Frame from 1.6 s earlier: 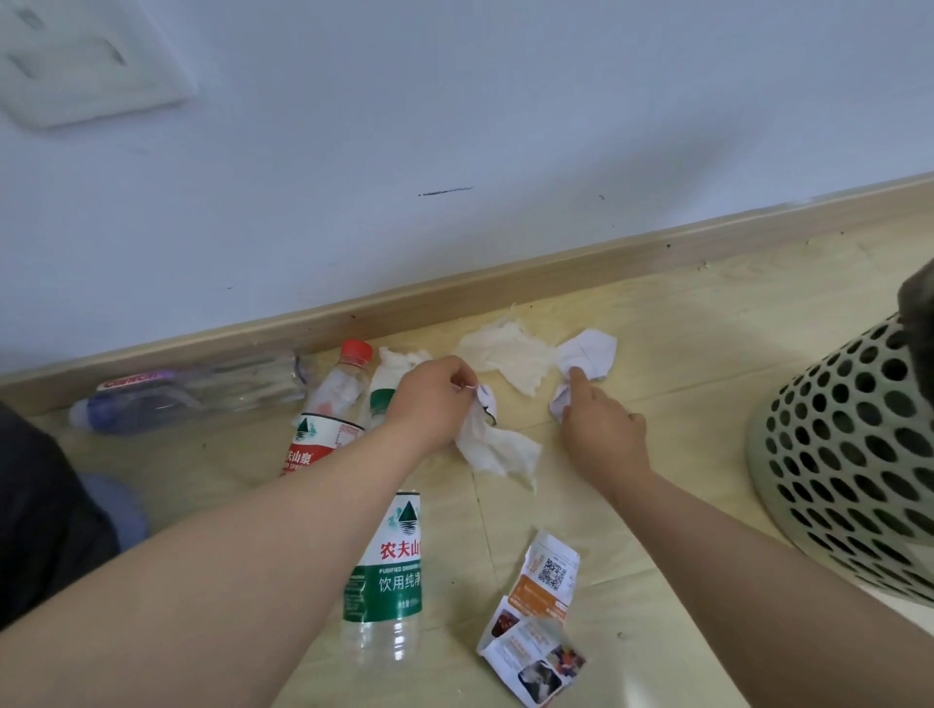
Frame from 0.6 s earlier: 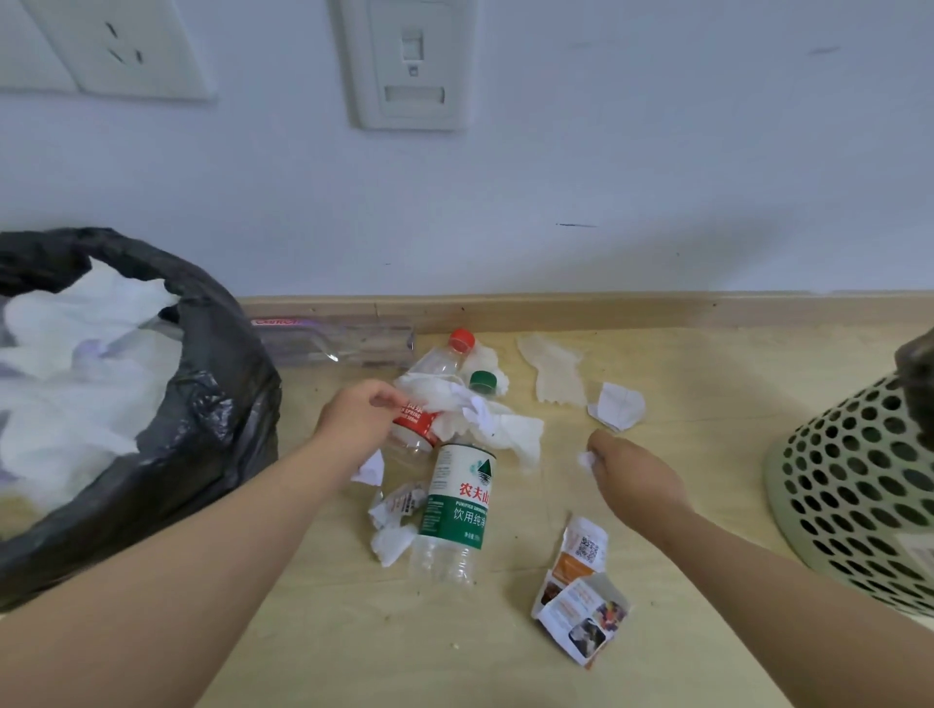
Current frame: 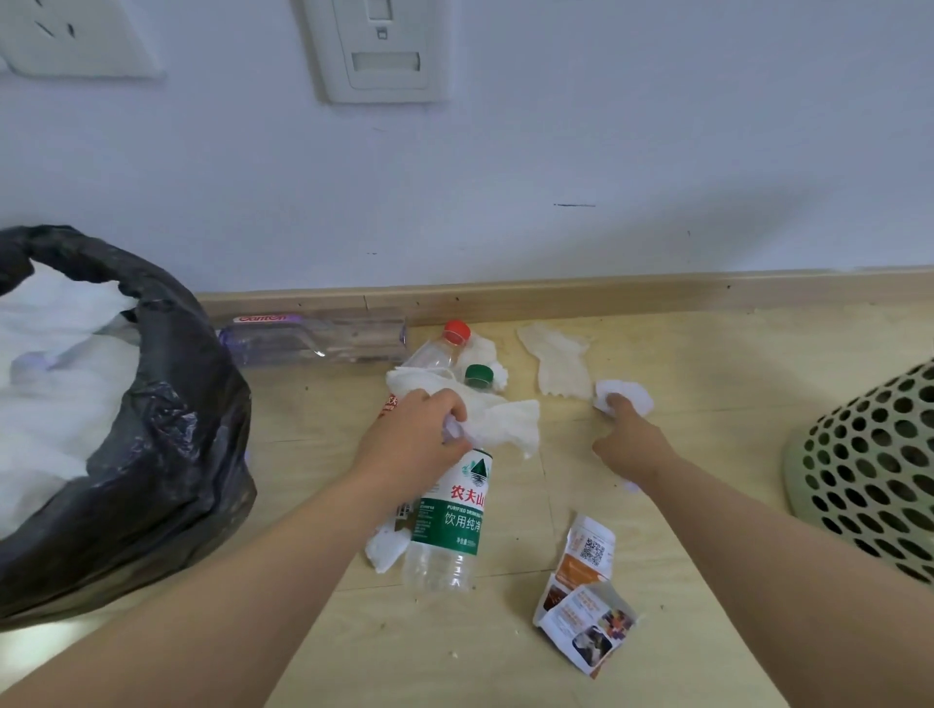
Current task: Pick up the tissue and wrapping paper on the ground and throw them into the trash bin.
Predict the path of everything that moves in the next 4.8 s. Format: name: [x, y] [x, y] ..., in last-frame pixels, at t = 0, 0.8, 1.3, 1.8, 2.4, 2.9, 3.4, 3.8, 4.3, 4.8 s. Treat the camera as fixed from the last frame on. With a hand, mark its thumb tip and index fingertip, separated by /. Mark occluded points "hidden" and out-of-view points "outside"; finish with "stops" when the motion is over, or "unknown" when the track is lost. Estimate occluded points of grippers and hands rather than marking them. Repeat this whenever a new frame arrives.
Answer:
green-capped water bottle: [454, 489] [454, 489] [454, 489] [454, 489] [454, 489] [454, 489] [454, 489] [454, 489] [454, 489] [619, 436]
large crumpled white tissue: [479, 410] [479, 410] [479, 410] [479, 410] [479, 410] [479, 410] [479, 410] [479, 410] [434, 424] [536, 399]
white paper scrap with black marks: [451, 429] [336, 354] outside outside hidden hidden hidden hidden hidden hidden
small crumpled paper scrap: [629, 483] [397, 418] [32, 315] hidden hidden hidden hidden hidden hidden hidden
folded white paper scrap: [623, 397] [522, 295] outside outside hidden hidden hidden hidden hidden hidden
orange and white printed wrapper: [585, 594] [585, 594] [585, 594] [585, 594] [585, 594] [585, 594] [554, 612] [545, 569] [407, 459] [544, 456]
crumpled white wrapper with black print: [388, 542] [388, 542] [388, 542] [388, 542] [388, 542] [388, 542] [388, 542] [398, 535] [363, 492] [361, 465]
left hand: [472, 430]/[465, 410] [358, 282]/[359, 296] outside outside [59, 236]/[106, 237] [443, 487]/[446, 470] [397, 519]/[403, 452] [373, 543]/[399, 502] [355, 494]/[343, 498] [364, 466]/[366, 424]
right hand: [601, 441]/[606, 390] [510, 270]/[522, 285] outside outside [125, 246]/[109, 265] [563, 499]/[559, 487] [554, 623]/[520, 529] [550, 547]/[554, 554] [396, 459]/[398, 460] [560, 464]/[525, 436]

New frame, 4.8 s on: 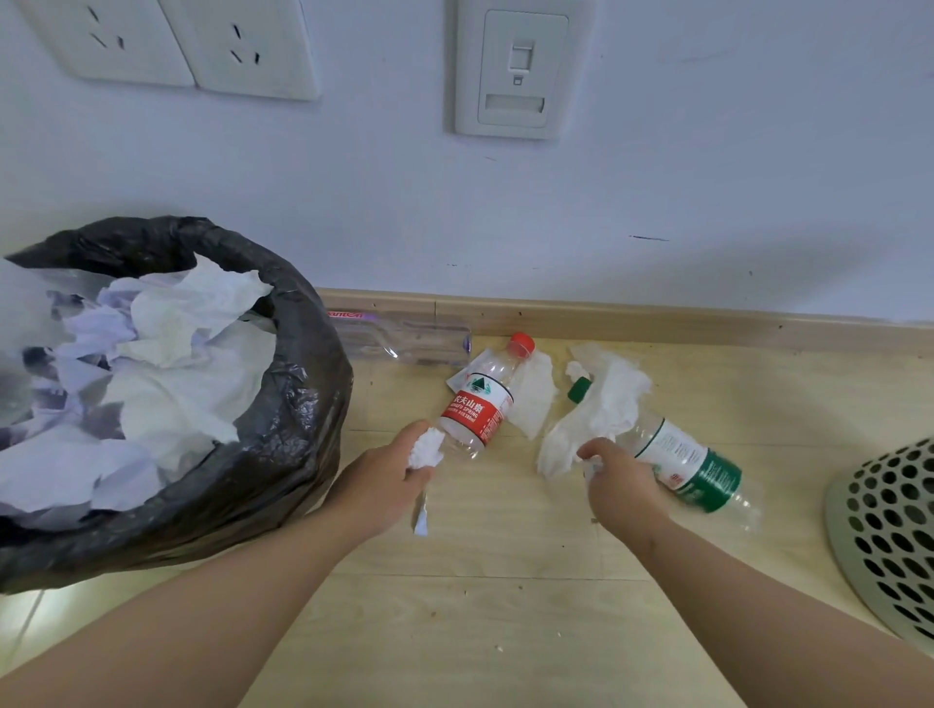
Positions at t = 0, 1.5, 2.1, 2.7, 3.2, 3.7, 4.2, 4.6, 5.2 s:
green-capped water bottle: [671, 458] [723, 494] stops
large crumpled white tissue: [595, 415] [628, 594] stops
orange and white printed wrapper: [593, 470] [499, 534] [504, 511] [480, 351] [165, 301] [185, 331] stops
crumpled white wrapper with black print: [425, 460] hidden [416, 499] [346, 320] [11, 309] [4, 363] outside stops
flat off-white tissue: [601, 361] [601, 361] [601, 361] [601, 361] [601, 361] [601, 361] [601, 361] [601, 361] [594, 403]
small white tissue: [531, 391] [531, 391] [531, 391] [531, 391] [531, 391] [531, 391] [531, 391] [531, 391] [541, 369]
left hand: [429, 461]/[431, 422] [418, 517]/[407, 516] [410, 503]/[424, 508] [364, 305]/[378, 309] outside/[16, 280] [35, 226]/[56, 195] [379, 221]/[409, 193] [471, 390]/[475, 363] [524, 420]/[554, 392]
right hand: [613, 479]/[578, 450] [512, 538]/[502, 503] [500, 513]/[468, 461] [462, 313]/[472, 299] [126, 228]/[115, 203] [228, 222]/[178, 206] [471, 284]/[448, 266] [624, 400]/[603, 383] [592, 437]/[591, 412]

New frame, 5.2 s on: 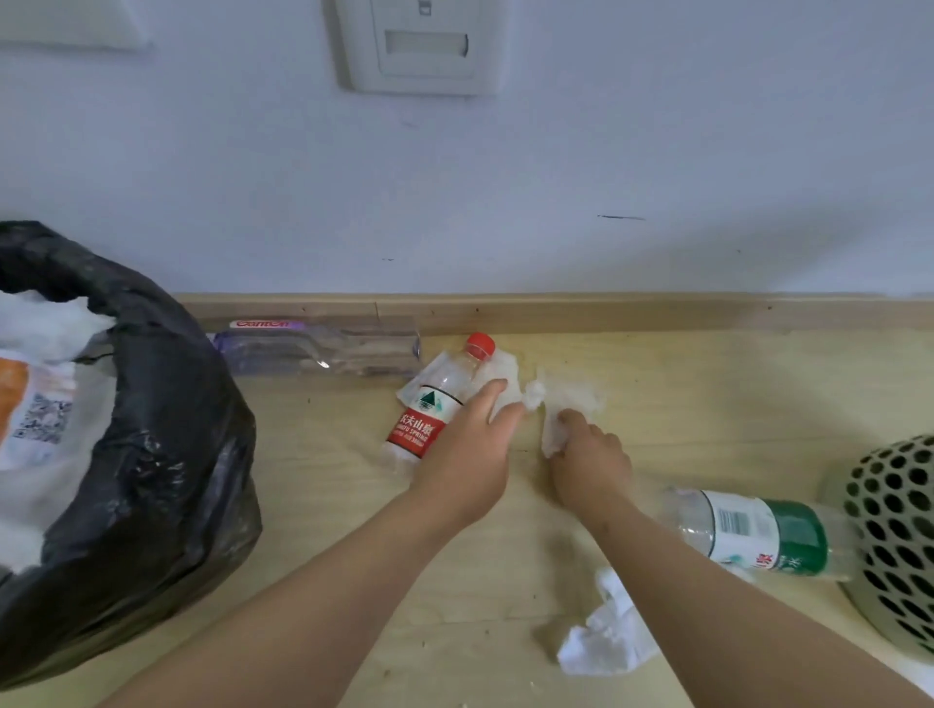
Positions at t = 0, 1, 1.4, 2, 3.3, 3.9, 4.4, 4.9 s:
flat off-white tissue: [566, 407] [476, 566] [450, 597] [467, 542] [57, 354] outside stops
small white tissue: [501, 380] [413, 504] [380, 536] [347, 531] outside hidden hidden hidden
left hand: [485, 439]/[519, 402] [425, 500]/[401, 517] [392, 539]/[368, 549] [363, 528]/[359, 511] outside outside [396, 337]/[425, 309] [568, 532]/[580, 497]
right hand: [565, 447]/[564, 416] [516, 662]/[507, 615] [481, 603]/[416, 560] [459, 549]/[437, 531] outside/[1, 400] outside [448, 367]/[425, 341] [633, 634]/[598, 555]

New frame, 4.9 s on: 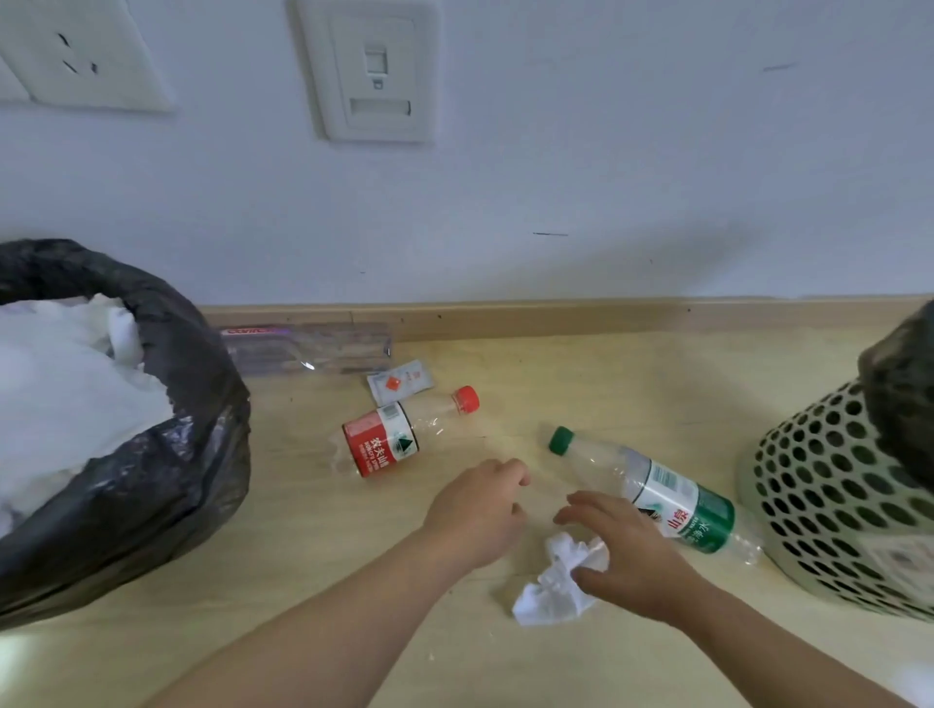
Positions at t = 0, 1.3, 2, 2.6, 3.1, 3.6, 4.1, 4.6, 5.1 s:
large crumpled white tissue: [560, 582] [438, 469] [353, 414] [338, 423] [318, 386] outside [34, 382] outside outside
small sachet with red mark: [398, 382] [398, 382] [392, 384] [383, 414] [387, 362] [115, 286] [98, 373] [88, 364] [88, 364]
left hand: [515, 493]/[527, 467] [458, 458]/[449, 458] [365, 415]/[368, 403] [352, 426]/[354, 418] [327, 386]/[322, 374] outside [30, 409]/[18, 385] [206, 319]/[250, 284] [482, 451]/[479, 403]
right hand: [567, 571]/[543, 517] [458, 470]/[459, 454] [409, 372]/[401, 358] [413, 408]/[396, 398] [391, 364]/[388, 370] [119, 282]/[126, 288] [55, 425]/[81, 396] [290, 360]/[294, 359] [533, 430]/[521, 400]

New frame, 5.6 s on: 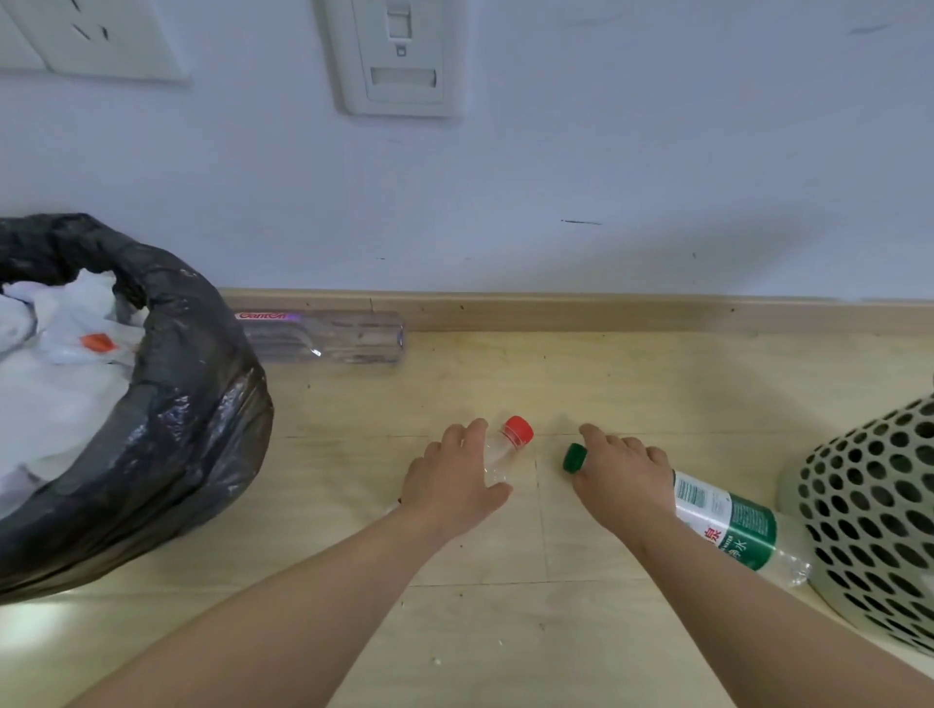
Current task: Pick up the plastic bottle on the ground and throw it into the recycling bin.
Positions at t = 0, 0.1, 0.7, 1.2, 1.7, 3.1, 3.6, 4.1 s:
red-capped water bottle: [470, 470] [469, 469] [445, 468] [480, 512] hidden outside outside outside
green-capped water bottle: [692, 509] [689, 512] [544, 488] [551, 545] hidden outside outside outside
left hand: [507, 477]/[481, 417] [506, 478]/[482, 420] [494, 448]/[454, 399] [547, 456]/[499, 411] unknown
right hand: [592, 459]/[583, 424] [586, 463]/[573, 429] [491, 434]/[498, 406] [572, 441]/[586, 405] unknown

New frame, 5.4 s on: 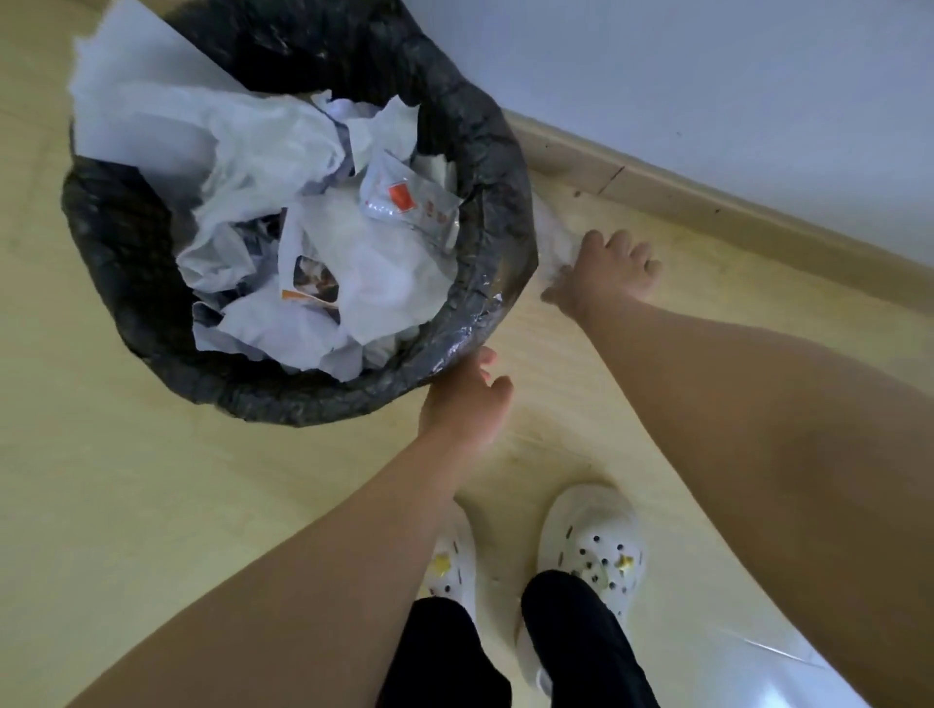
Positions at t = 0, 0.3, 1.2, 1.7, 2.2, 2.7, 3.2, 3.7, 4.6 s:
clear Ganten bottle: [555, 245] [584, 400] hidden outside outside outside outside outside outside
left hand: [499, 372]/[492, 354] [528, 462]/[515, 438] unknown
right hand: [556, 288]/[594, 243] [565, 466]/[625, 460] unknown

